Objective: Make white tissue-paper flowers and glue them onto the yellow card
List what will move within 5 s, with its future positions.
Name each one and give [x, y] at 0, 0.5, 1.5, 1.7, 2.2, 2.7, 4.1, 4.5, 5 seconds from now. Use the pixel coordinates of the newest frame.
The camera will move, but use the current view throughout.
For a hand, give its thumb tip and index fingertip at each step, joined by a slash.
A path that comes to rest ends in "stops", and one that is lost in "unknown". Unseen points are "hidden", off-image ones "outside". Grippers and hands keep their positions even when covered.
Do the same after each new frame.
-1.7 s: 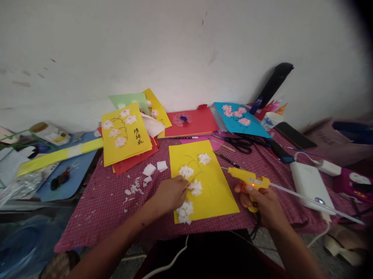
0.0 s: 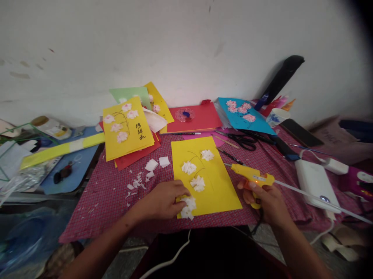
yellow hot glue gun: [254, 177] [255, 177] [241, 184] [218, 187] [208, 183] [209, 183] [208, 184] [208, 185] [207, 188]
white tissue-paper petal: [184, 201] [183, 193] [189, 183] [187, 183] [186, 181] [187, 183] stops
left hand: [184, 201]/[191, 198] [182, 195]/[184, 195] [185, 184]/[187, 187] [182, 185]/[186, 187] [180, 184]/[190, 181] [181, 184]/[188, 185] stops
right hand: [249, 182]/[243, 186] [249, 183]/[242, 187] [235, 192]/[233, 196] [216, 195]/[217, 197] [210, 189]/[216, 196] [210, 189]/[214, 194] [211, 192]/[211, 194] [211, 193]/[210, 193] [211, 196]/[212, 196]

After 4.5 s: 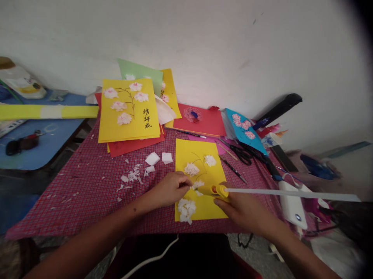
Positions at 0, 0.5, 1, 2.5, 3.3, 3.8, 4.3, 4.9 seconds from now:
yellow hot glue gun: [214, 191] [213, 193] [216, 191] [231, 193] [248, 198] stops
left hand: [187, 186]/[192, 189] [187, 186]/[193, 189] [187, 186]/[192, 188] [187, 188]/[192, 190] [192, 192]/[191, 196] [190, 194]/[193, 190] [194, 192]/[192, 196] [193, 192]/[194, 190]
right hand: [217, 199]/[215, 199] [217, 202]/[216, 202] [217, 200]/[216, 201] [227, 203]/[227, 207] [246, 204]/[237, 211] stops

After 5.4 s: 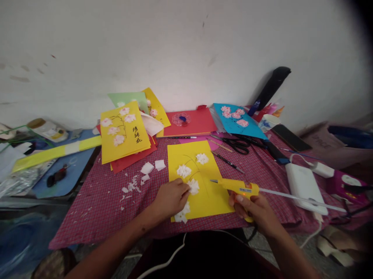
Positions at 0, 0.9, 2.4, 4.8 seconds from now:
yellow hot glue gun: [242, 189] [242, 188] [235, 185] [199, 171]
left hand: [188, 193]/[186, 195] [185, 194]/[192, 185] [189, 199]/[191, 185] [187, 199]/[186, 190]
right hand: [237, 195]/[232, 204] [237, 194]/[231, 202] [231, 189]/[229, 198] [203, 176]/[208, 179]

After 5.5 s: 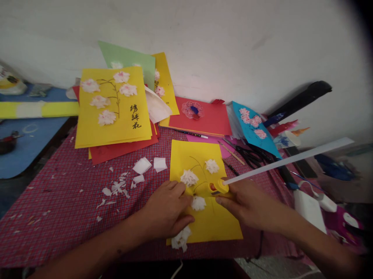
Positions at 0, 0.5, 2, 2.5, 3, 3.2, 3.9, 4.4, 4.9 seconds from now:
yellow hot glue gun: [213, 188] [213, 189] [216, 199] [217, 194] [217, 193] [217, 193] [216, 187] [213, 186] [213, 185]
left hand: [193, 219]/[191, 205] [193, 219]/[191, 204] [235, 186]/[233, 190] [231, 185]/[230, 192] [232, 186]/[229, 191] [231, 186]/[229, 191] [211, 178]/[215, 178] [178, 198]/[188, 199] [178, 201]/[189, 203]

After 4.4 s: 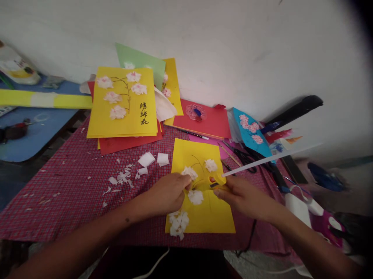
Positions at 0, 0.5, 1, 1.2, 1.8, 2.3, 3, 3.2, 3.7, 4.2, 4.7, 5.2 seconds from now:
yellow hot glue gun: [212, 181] [212, 181] [211, 180] [212, 181] [215, 181] [226, 182] [252, 198] stops
white tissue-paper petal: hidden hidden hidden hidden hidden hidden hidden [187, 219] [189, 212] [182, 195] [179, 196] [182, 186]
left hand: [179, 190]/[188, 191] [179, 193]/[189, 195] [179, 194]/[188, 196] [179, 194]/[188, 196] [178, 192]/[186, 195] [178, 191]/[185, 193] [184, 214]/[186, 214] [188, 218]/[192, 216] [187, 209]/[189, 212] [182, 192]/[182, 193] [173, 196]/[176, 198] [173, 198]/[183, 189]
right hand: [215, 191]/[222, 195] [216, 189]/[223, 195] [215, 189]/[220, 194] [216, 189]/[221, 194] [218, 190]/[224, 197] [228, 193]/[230, 199] [253, 205]/[241, 208] stops

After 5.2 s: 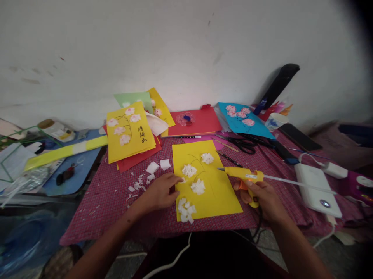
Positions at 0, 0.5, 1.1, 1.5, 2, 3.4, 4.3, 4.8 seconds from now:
white tissue-paper petal: [182, 181] [180, 182] [180, 181] [182, 180] [183, 181] [194, 179] [198, 180] [197, 177]
left hand: [177, 191]/[184, 183] [175, 183]/[176, 184] [178, 185]/[178, 185] [180, 184]/[179, 187] [179, 181]/[180, 184] [193, 175]/[194, 180] [196, 177]/[197, 181] [194, 173]/[198, 174]

